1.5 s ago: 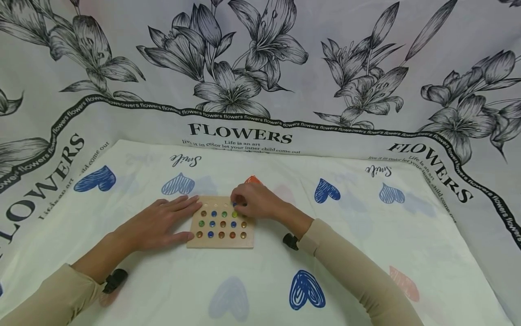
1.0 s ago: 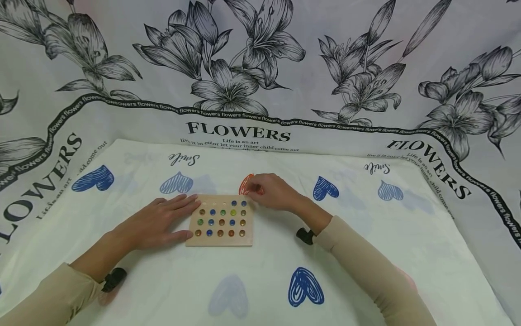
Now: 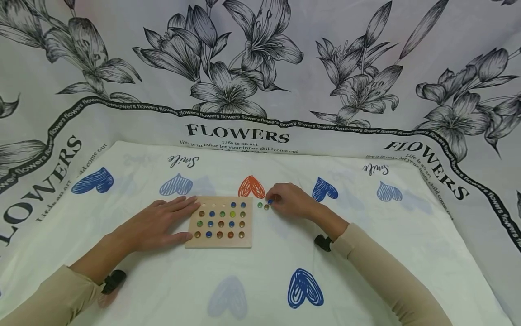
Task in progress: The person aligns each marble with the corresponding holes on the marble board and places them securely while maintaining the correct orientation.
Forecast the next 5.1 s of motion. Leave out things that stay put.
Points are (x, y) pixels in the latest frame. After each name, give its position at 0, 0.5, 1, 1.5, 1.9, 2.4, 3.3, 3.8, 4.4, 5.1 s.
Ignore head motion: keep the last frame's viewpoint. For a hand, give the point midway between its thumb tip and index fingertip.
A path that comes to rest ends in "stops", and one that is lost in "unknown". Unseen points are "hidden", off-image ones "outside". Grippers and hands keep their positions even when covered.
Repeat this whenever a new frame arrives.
blue glass marble: (270, 201) (268, 199) (251, 195) (232, 196) (225, 200) (222, 204) stops
right hand: (263, 204) (261, 201) (245, 198) (226, 199) (218, 202) (214, 205) (236, 198) (255, 203) stops

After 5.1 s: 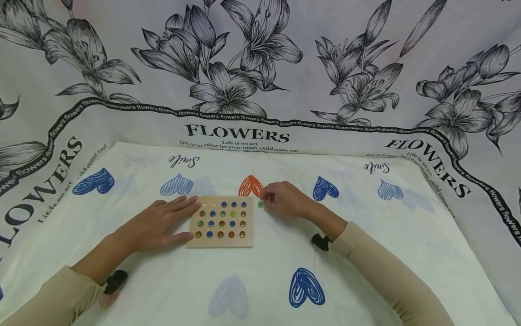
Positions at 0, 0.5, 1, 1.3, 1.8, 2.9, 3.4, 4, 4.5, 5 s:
amber glass marble: (265, 202) (251, 194) (226, 198) (217, 200) (212, 204) stops
green glass marble: (260, 204) (260, 204) (260, 204) (260, 204) (260, 204) (260, 204) (260, 204) (259, 203) (248, 194) (224, 193)
right hand: (257, 204) (243, 200) (220, 200) (210, 202) (202, 204) (238, 199) (252, 206) (251, 207) (241, 200) (215, 196)

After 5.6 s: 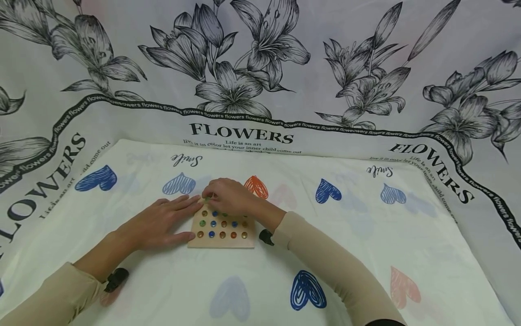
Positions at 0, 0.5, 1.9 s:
right hand: (198, 201) (194, 206) (276, 193)

